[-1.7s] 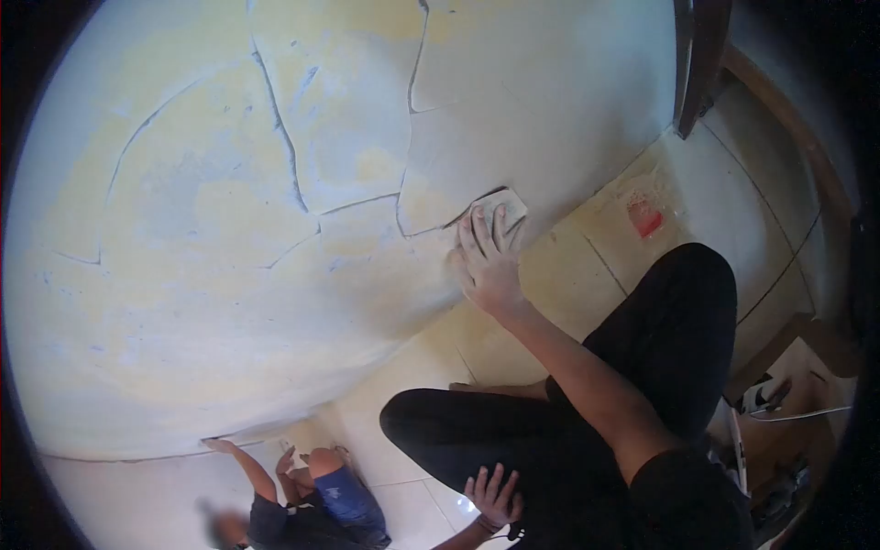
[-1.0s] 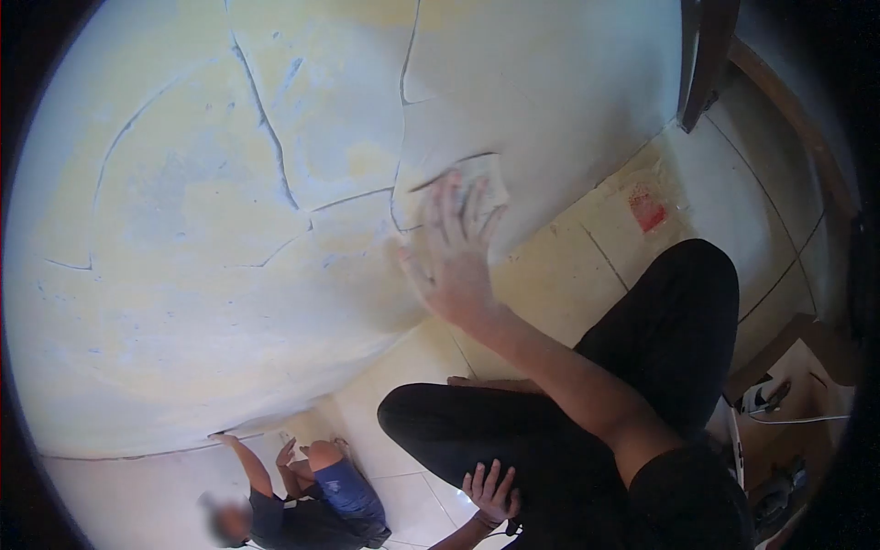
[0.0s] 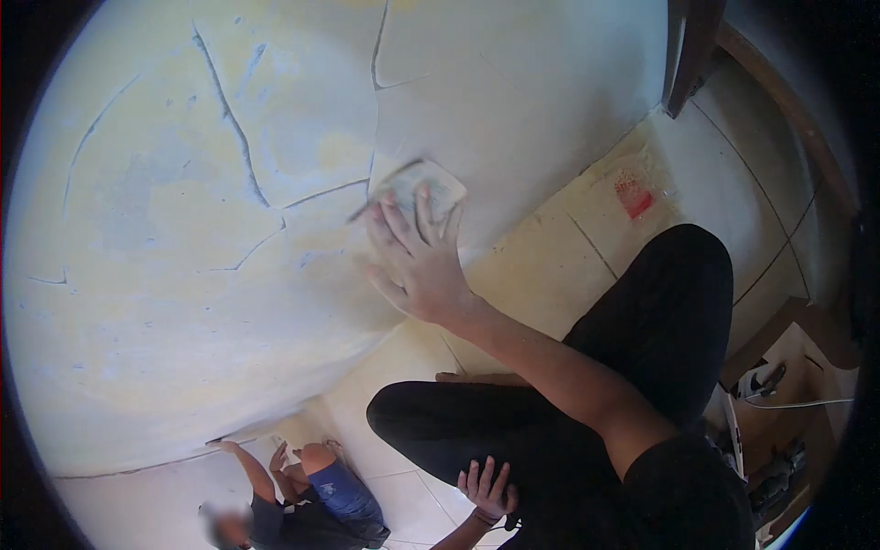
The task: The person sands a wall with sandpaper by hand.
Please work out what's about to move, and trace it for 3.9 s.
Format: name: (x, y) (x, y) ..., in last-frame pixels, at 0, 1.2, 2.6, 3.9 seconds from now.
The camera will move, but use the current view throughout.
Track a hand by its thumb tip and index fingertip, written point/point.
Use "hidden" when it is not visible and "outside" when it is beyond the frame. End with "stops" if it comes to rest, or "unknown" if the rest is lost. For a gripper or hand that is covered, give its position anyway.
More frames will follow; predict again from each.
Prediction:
sandpaper sheet: (413, 198) (485, 211) (484, 204) (493, 216)
right hand: (379, 266)/(386, 213) (446, 248)/(457, 211) (448, 242)/(461, 202) (462, 249)/(468, 212)

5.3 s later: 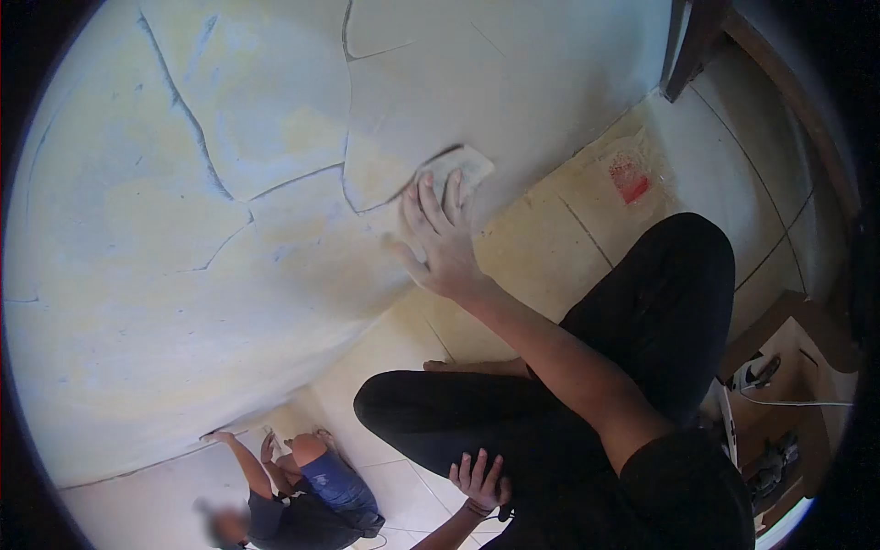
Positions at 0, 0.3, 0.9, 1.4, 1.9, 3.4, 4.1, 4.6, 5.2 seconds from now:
sandpaper sheet: (448, 177) (476, 202) (435, 160) (395, 136) (380, 105) outside (303, 151) (305, 145) (305, 137)
right hand: (399, 247)/(409, 193) (434, 247)/(446, 207) (382, 233)/(397, 176) (355, 232)/(346, 171) (334, 210)/(327, 133) (298, 28)/outside (333, 187)/(281, 155) (311, 149)/(280, 59) (300, 190)/(271, 124)

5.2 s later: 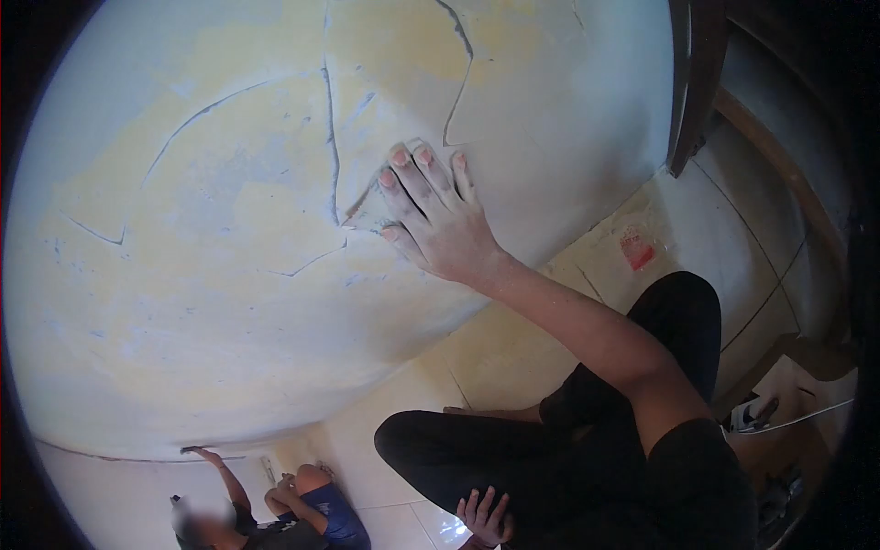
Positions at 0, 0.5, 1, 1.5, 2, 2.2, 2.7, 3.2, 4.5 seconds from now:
sandpaper sheet: (403, 192) (389, 202) (414, 239) (404, 238) (401, 233) (395, 215) (391, 208) (418, 266) (435, 249)
right hand: (389, 231)/(382, 177) (385, 237)/(367, 190) (404, 270)/(388, 241) (394, 273)/(378, 237) (387, 271)/(375, 226) (381, 262)/(374, 210) (377, 259)/(369, 205) (404, 296)/(393, 260) (419, 279)/(414, 239)

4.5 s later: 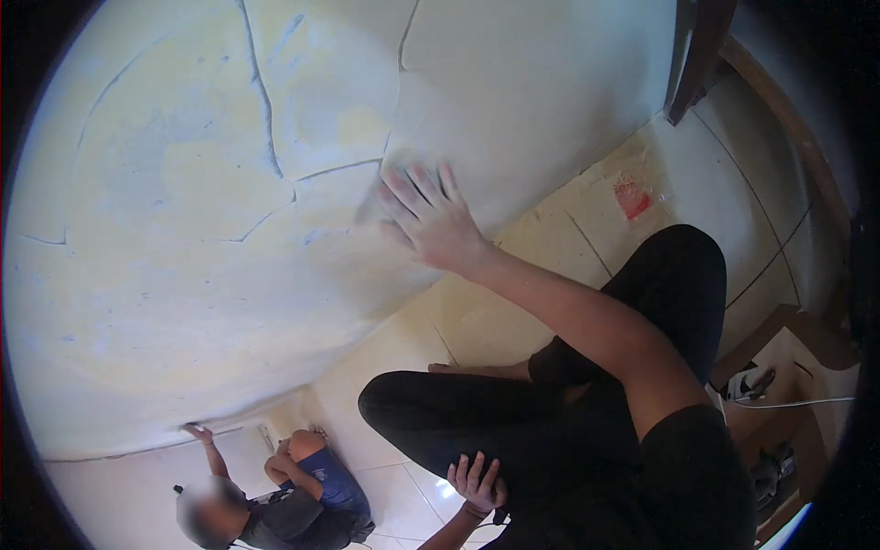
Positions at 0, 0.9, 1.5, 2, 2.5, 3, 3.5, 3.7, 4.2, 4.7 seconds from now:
sandpaper sheet: (403, 195) (386, 187) (372, 167) (372, 174) (402, 172) (397, 155) (422, 161) (399, 123) (404, 126) (398, 118)
right hand: (386, 230)/(378, 186) (361, 235)/(359, 181) (357, 223)/(349, 168) (352, 226)/(341, 170) (378, 210)/(372, 161) (368, 203)/(374, 141) (386, 204)/(395, 150) (368, 179)/(372, 115) (375, 175)/(378, 117) (379, 167)/(367, 116)

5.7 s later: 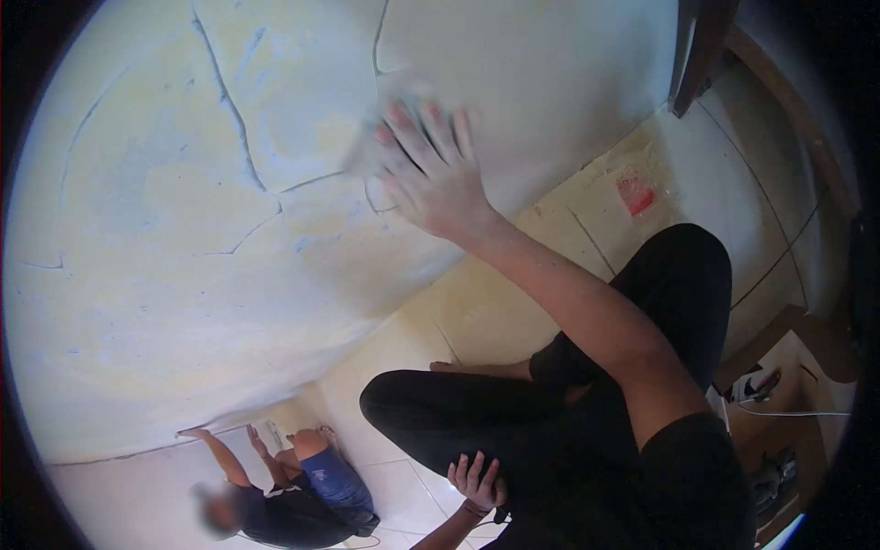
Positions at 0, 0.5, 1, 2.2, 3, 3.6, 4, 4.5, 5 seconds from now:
sandpaper sheet: (408, 132) (434, 150) (424, 129) (469, 165) (439, 138) (475, 164) (430, 143) (427, 141) (410, 134)
right hand: (386, 180)/(373, 132) (413, 191)/(406, 149) (403, 174)/(387, 132) (444, 197)/(440, 162) (423, 177)/(403, 144) (453, 190)/(437, 166) (397, 192)/(384, 146) (384, 199)/(386, 143) (373, 206)/(370, 146)

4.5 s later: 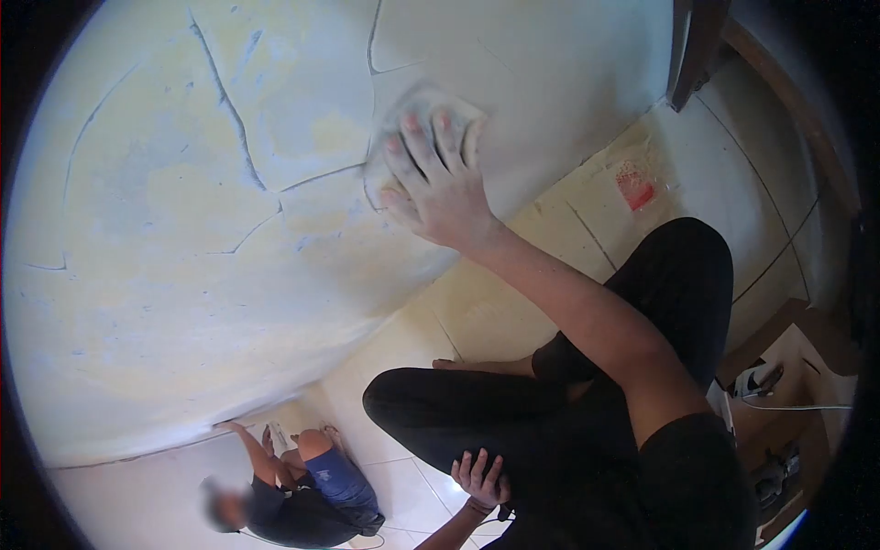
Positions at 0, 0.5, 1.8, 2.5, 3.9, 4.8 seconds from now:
sandpaper sheet: (425, 139) (408, 131) (418, 151) (446, 184) (417, 170) (389, 146)
right hand: (384, 196)/(385, 141) (373, 204)/(369, 144) (375, 213)/(373, 151) (421, 225)/(412, 185) (396, 219)/(379, 176) (357, 213)/(347, 155)

